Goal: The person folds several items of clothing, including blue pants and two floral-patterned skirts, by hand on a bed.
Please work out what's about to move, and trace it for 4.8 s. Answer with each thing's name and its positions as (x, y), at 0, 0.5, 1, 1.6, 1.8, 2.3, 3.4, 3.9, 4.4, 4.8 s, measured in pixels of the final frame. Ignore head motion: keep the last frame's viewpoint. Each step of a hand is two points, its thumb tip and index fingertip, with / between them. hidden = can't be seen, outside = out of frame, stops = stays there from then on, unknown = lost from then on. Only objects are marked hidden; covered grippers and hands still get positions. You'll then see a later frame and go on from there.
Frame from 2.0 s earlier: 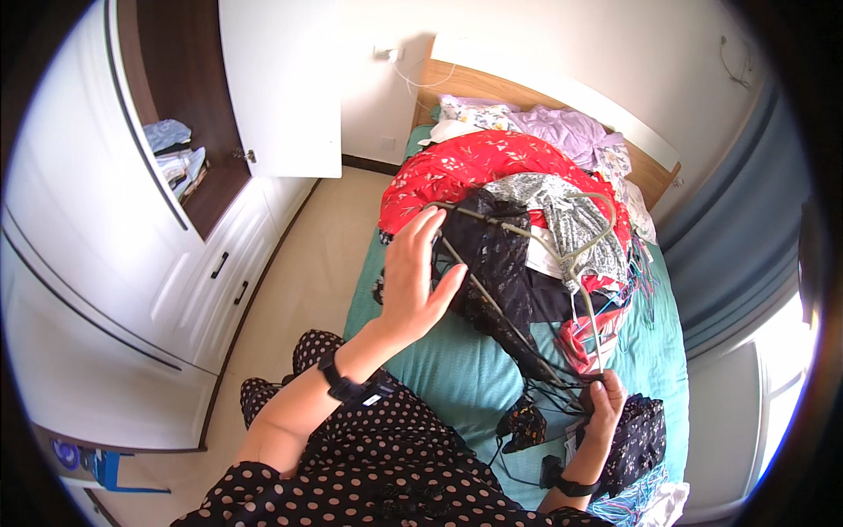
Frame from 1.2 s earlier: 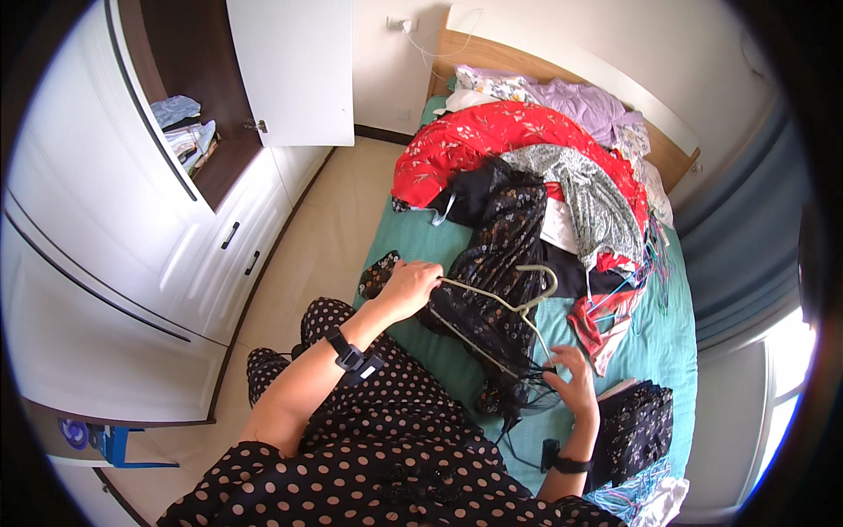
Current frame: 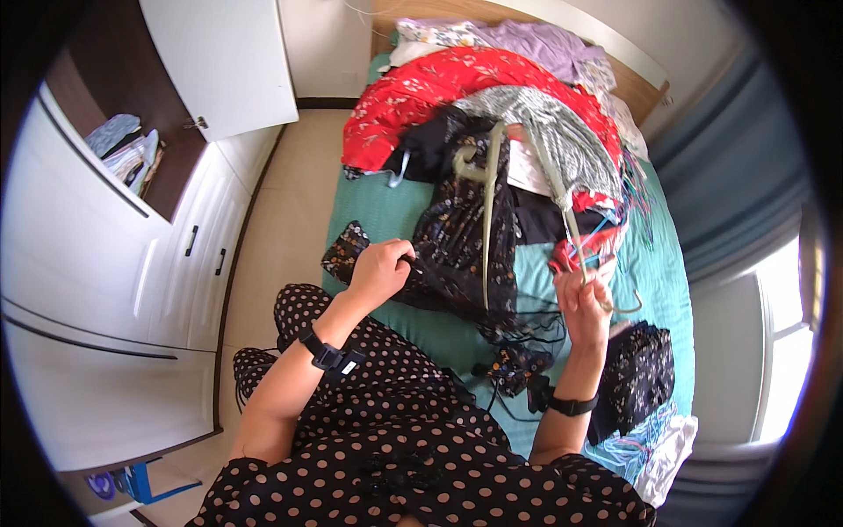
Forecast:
black floral mesh dress: (464, 237) (466, 230) (473, 237) (471, 244) (468, 243) (467, 245) (459, 244) (463, 261) (470, 254) (451, 270)
pale olive clothes hanger: (540, 217) (655, 267) (621, 287) (675, 429) (679, 468) (648, 443) hidden hidden hidden hidden
left hand: (401, 255)/(407, 251) (398, 266)/(404, 262) (389, 280)/(399, 273) (377, 297)/(389, 287) (378, 300)/(386, 291) (371, 315)/(376, 305) (371, 329)/(377, 319) (378, 331)/(384, 321) (382, 332)/(379, 326) (363, 356)/(367, 350)
right hand: (590, 283)/(569, 283) (682, 310)/(671, 305) (640, 278)/(645, 271) (724, 421)/(730, 410) (695, 472)/(694, 468) (658, 444)/(656, 440) (629, 422)/(635, 416) (660, 442)/(668, 435) (518, 360)/(538, 312) (516, 386)/(508, 375)

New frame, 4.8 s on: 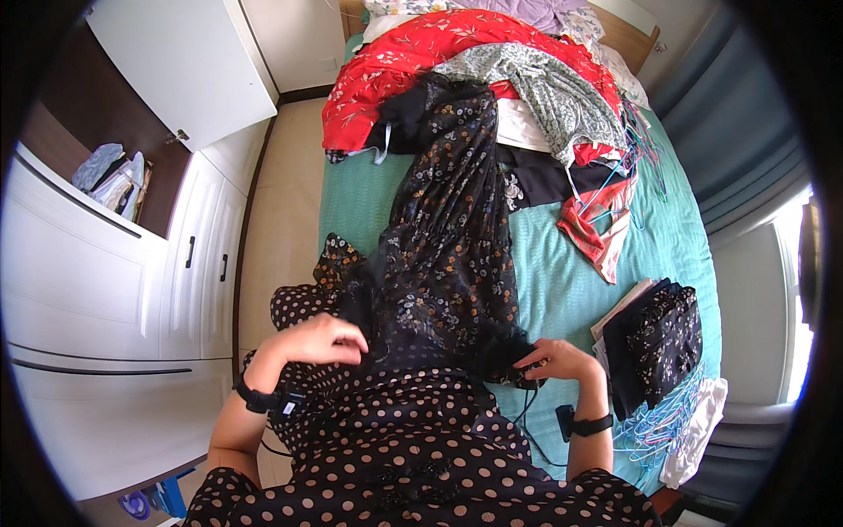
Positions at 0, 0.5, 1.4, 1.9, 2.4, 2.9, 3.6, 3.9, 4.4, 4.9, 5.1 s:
black floral mesh dress: (445, 244) (454, 239) (443, 213) (446, 231) (443, 194) (438, 174) (448, 146) outside (228, 5) outside outside
left hand: (359, 348)/(364, 341) (406, 223)/(393, 216) (366, 231)/(361, 215) (381, 308)/(371, 295) (320, 176)/(351, 177) (363, 195)/(363, 191) (355, 109)/(361, 101) unknown
right hand: (533, 365)/(522, 353) (520, 245)/(510, 258) (532, 238)/(515, 238) (517, 285)/(514, 281) (586, 181)/(555, 182) (516, 216)/(507, 213) (556, 119)/(550, 120) unknown

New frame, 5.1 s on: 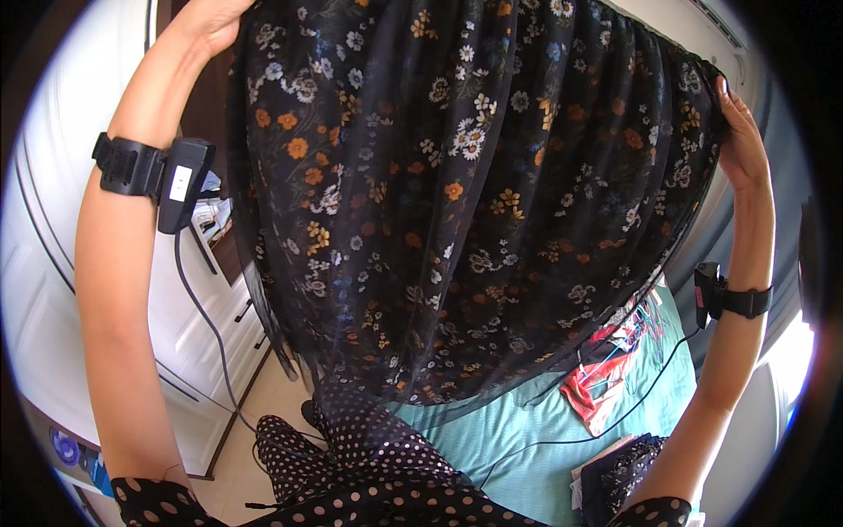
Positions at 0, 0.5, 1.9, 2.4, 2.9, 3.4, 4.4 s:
black floral mesh dress: (461, 198) (502, 250) (483, 377) (481, 357) (477, 352) stops
left hand: outside (408, 63)/(403, 58) (374, 429)/(378, 423) (417, 350)/(407, 352) (416, 324)/(411, 325) (445, 384)/(457, 363) (383, 374)/(410, 368)
right hand: (721, 79)/(702, 78) (673, 137)/(669, 150) (566, 483)/(566, 469) (564, 389)/(568, 392) (557, 372)/(560, 370) (497, 392)/(502, 369) (561, 417)/(548, 403)

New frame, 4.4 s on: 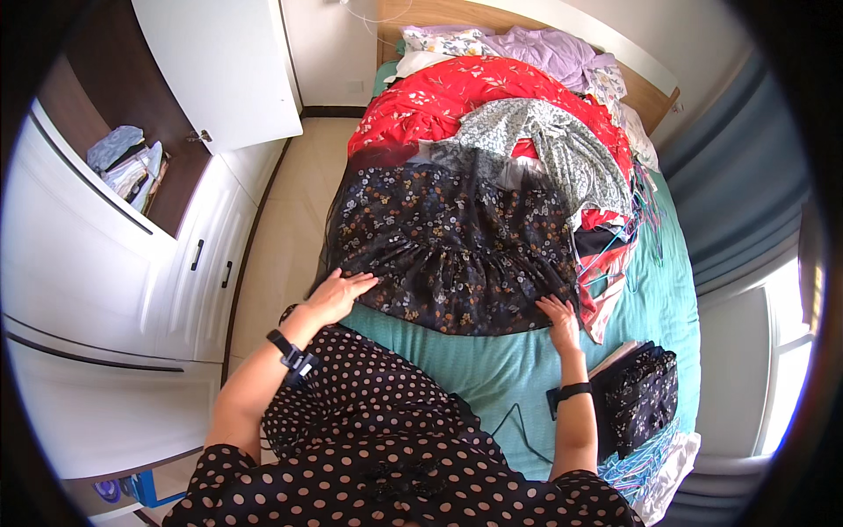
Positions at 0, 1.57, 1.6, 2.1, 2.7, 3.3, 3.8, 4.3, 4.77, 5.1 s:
black floral mesh dress: (454, 244) (454, 256) (454, 260) (436, 254) (443, 252) (445, 255) (432, 247) (398, 243) (396, 243) (401, 248)
left hand: (345, 290)/(374, 277) (323, 274)/(317, 266) (323, 281)/(320, 272) (312, 289)/(302, 265) (401, 270)/(405, 251) (424, 283)/(412, 251) (393, 240)/(404, 236) (379, 249)/(381, 241) (383, 266)/(356, 244) (375, 253)/(345, 251)
right hand: (559, 317)/(543, 301) (567, 303)/(575, 298) (564, 303)/(571, 299) (579, 270)/(569, 267) (510, 290)/(496, 263) (526, 270)/(536, 265) (484, 254)/(499, 231) (391, 294)/(384, 267) (399, 275)/(401, 245) (449, 245)/(457, 234)

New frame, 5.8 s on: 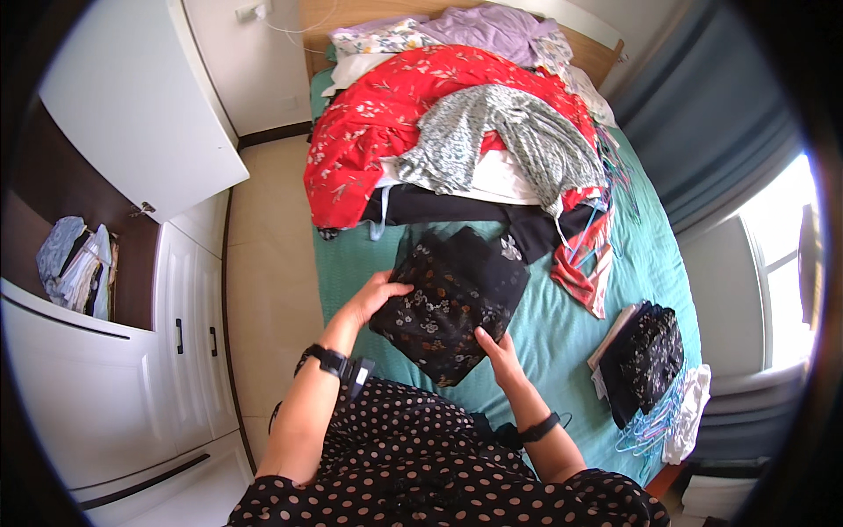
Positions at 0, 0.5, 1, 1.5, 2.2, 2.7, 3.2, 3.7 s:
black floral mesh dress: (450, 303) (460, 315) (447, 314) (430, 315) (682, 314) (648, 352) stops
left hand: (410, 282)/(416, 275) (438, 319)/(440, 291) (411, 323)/(392, 295) (371, 317)/(353, 310) (364, 327)/(352, 311) (362, 330)/(352, 313) (363, 335)/(354, 315) (369, 337)/(361, 318)
right hand: (477, 325)/(485, 308) (448, 333)/(442, 307) (476, 273)/(487, 251) (465, 305)/(470, 292) (697, 341)/(696, 335) (674, 370)/(676, 375) unknown

